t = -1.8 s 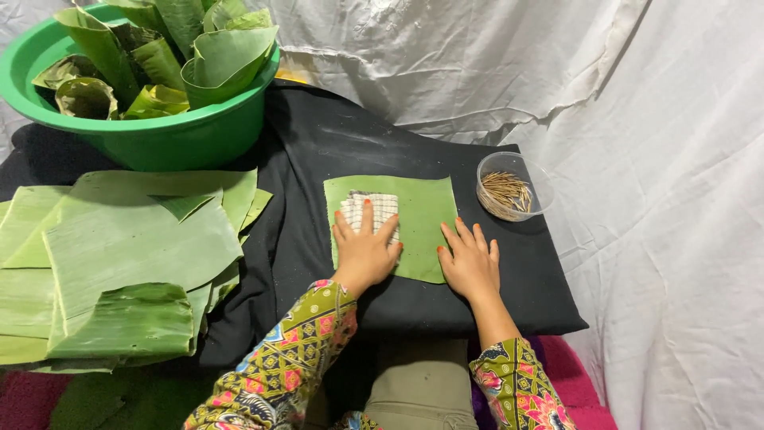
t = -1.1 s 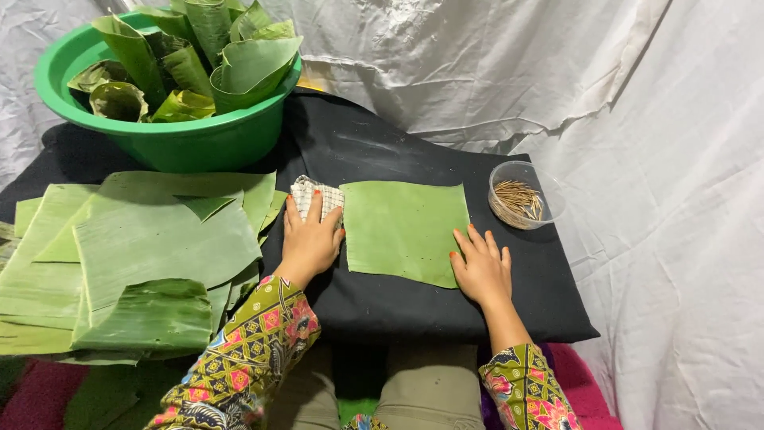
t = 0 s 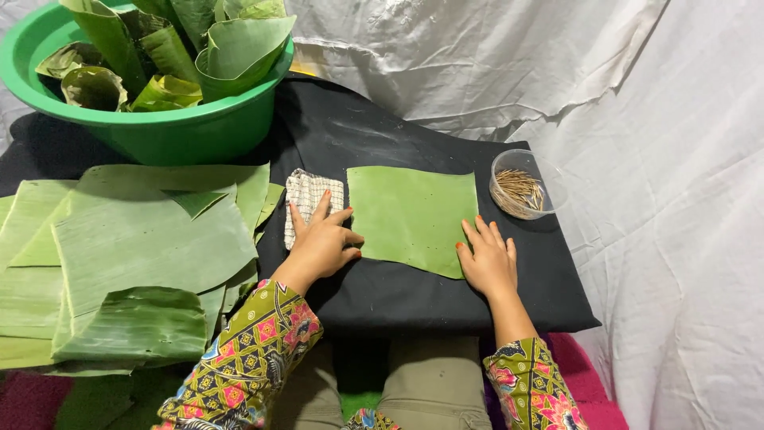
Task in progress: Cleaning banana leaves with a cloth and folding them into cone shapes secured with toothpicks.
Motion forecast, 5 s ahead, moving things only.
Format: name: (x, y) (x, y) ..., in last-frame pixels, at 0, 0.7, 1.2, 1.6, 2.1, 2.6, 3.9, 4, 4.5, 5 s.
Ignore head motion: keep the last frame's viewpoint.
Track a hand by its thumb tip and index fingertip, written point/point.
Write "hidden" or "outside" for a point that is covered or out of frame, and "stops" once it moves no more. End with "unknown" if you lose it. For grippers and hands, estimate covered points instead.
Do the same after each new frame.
square banana leaf piece: (413, 220) (413, 220) (414, 220) (415, 216) (417, 215) (432, 217) (414, 224) (416, 223) (415, 220) (410, 221)
left hand: (356, 254)/(361, 241) (360, 261)/(362, 228) (356, 247)/(362, 245) (356, 240)/(362, 237) (358, 241)/(363, 238) (368, 228)/(376, 225) (352, 180)/(356, 176) (353, 178)/(358, 176) (355, 176)/(362, 175) (348, 197)/(348, 186)
right hand: (461, 245)/(466, 224) (462, 246)/(466, 225) (462, 245)/(467, 224) (455, 253)/(450, 231) (479, 269)/(466, 262) (508, 255)/(497, 249) (469, 174)/(468, 168) (465, 175)/(463, 169) (466, 194)/(464, 168) (460, 239)/(465, 215)

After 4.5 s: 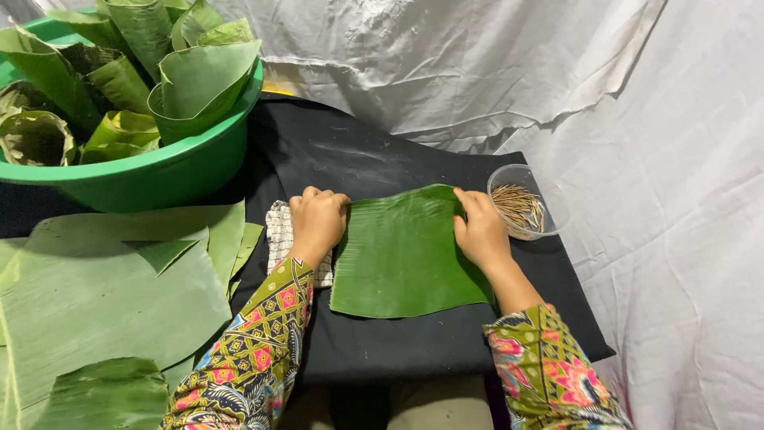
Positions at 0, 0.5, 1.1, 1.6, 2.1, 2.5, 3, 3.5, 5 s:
white checkered cloth: (298, 244) (298, 244) (298, 244) (297, 248) (386, 270) (385, 260) (423, 256) (373, 254) (357, 246)
left hand: (339, 207)/(347, 206) (334, 230)/(333, 218) (326, 299)/(328, 245) (325, 275)/(331, 260) (397, 304)/(401, 263) (418, 281)/(407, 246) (453, 274)/(446, 244) (401, 261)/(396, 239) (385, 255)/(374, 229)
right hand: (459, 220)/(455, 193) (456, 270)/(459, 242) (448, 274)/(455, 247) (447, 275)/(454, 247) (446, 276)/(453, 247) (452, 270)/(453, 246) stops

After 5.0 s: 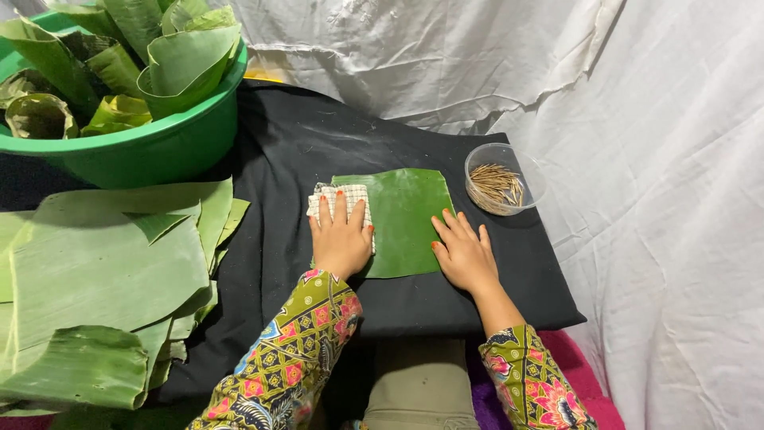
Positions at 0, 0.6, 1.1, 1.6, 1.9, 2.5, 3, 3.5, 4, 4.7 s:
white checkered cloth: (341, 219) (397, 208) (344, 201) (390, 195) (378, 193) (376, 220) (338, 222) (388, 223) (339, 225) (398, 231)
left hand: (368, 227)/(359, 204) (423, 221)/(414, 198) (371, 206)/(360, 186) (419, 207)/(409, 185) (404, 203)/(395, 181) (403, 234)/(394, 208) (369, 231)/(354, 207) (418, 240)/(410, 213) (369, 237)/(357, 211) (428, 251)/(419, 223)

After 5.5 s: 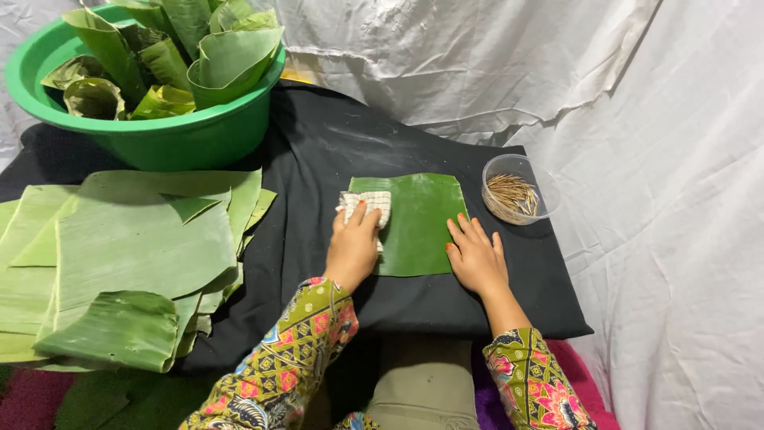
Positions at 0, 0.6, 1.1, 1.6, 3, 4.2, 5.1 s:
white checkered cloth: (364, 222) (394, 232) (390, 229) (405, 227) (432, 198) (426, 199) (423, 209)
left hand: (375, 231)/(379, 212) (357, 241)/(355, 216) (346, 241)/(346, 214) (341, 244)/(342, 214) stops
right hand: (451, 245)/(451, 222) (450, 243)/(451, 223) (398, 230)/(405, 207) (391, 228)/(399, 203) (413, 195)/(428, 175) (407, 199)/(420, 177) (405, 211)/(417, 186)

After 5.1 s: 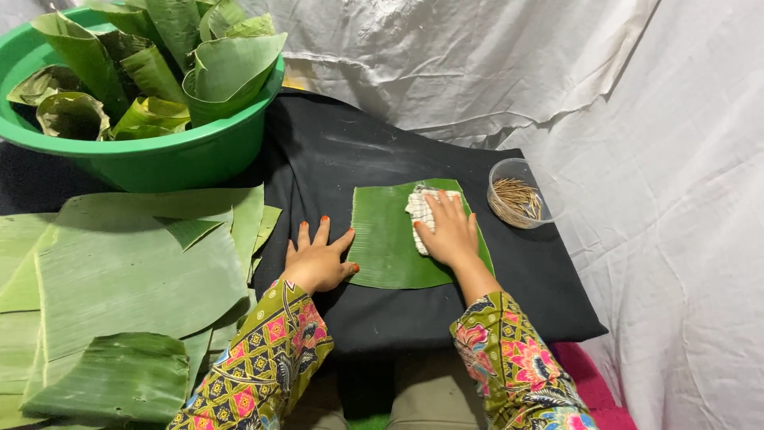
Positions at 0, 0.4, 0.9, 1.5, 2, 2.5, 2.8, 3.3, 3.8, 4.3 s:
white checkered cloth: (436, 221) (432, 220) (392, 232) (445, 232) (391, 244) (445, 249) (474, 251) (543, 275) stops
right hand: (419, 224)/(428, 197) (412, 224)/(424, 198) (376, 240)/(381, 209) (427, 234)/(439, 207) (373, 257)/(380, 221) (431, 257)/(437, 225) (471, 261)/(469, 231) (534, 280)/(535, 252) (531, 279)/(534, 254) (519, 281)/(526, 252)

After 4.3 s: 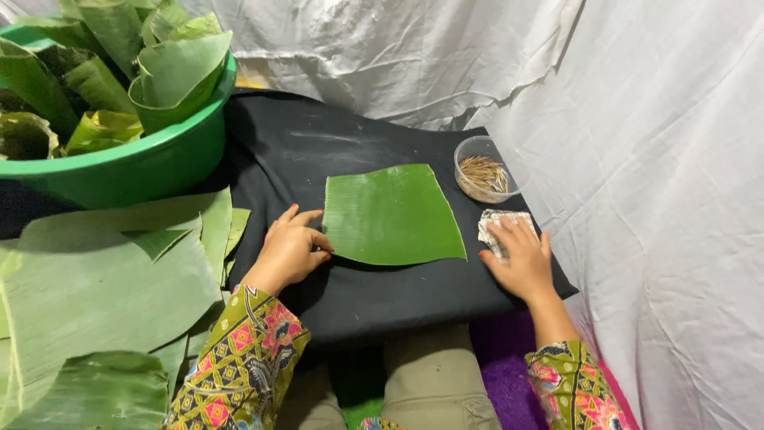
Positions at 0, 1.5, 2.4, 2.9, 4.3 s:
square banana leaf piece: (390, 216) (391, 209) (376, 240) (375, 245) (368, 231)
left hand: (326, 257)/(331, 252) (289, 198)/(291, 196) (295, 200)/(296, 191) (291, 204)/(291, 195) (287, 210)/(288, 214)
right hand: (482, 254)/(486, 225) (469, 210)/(464, 208) (418, 193)/(418, 191) (418, 199)/(417, 195) (403, 183)/(406, 175)

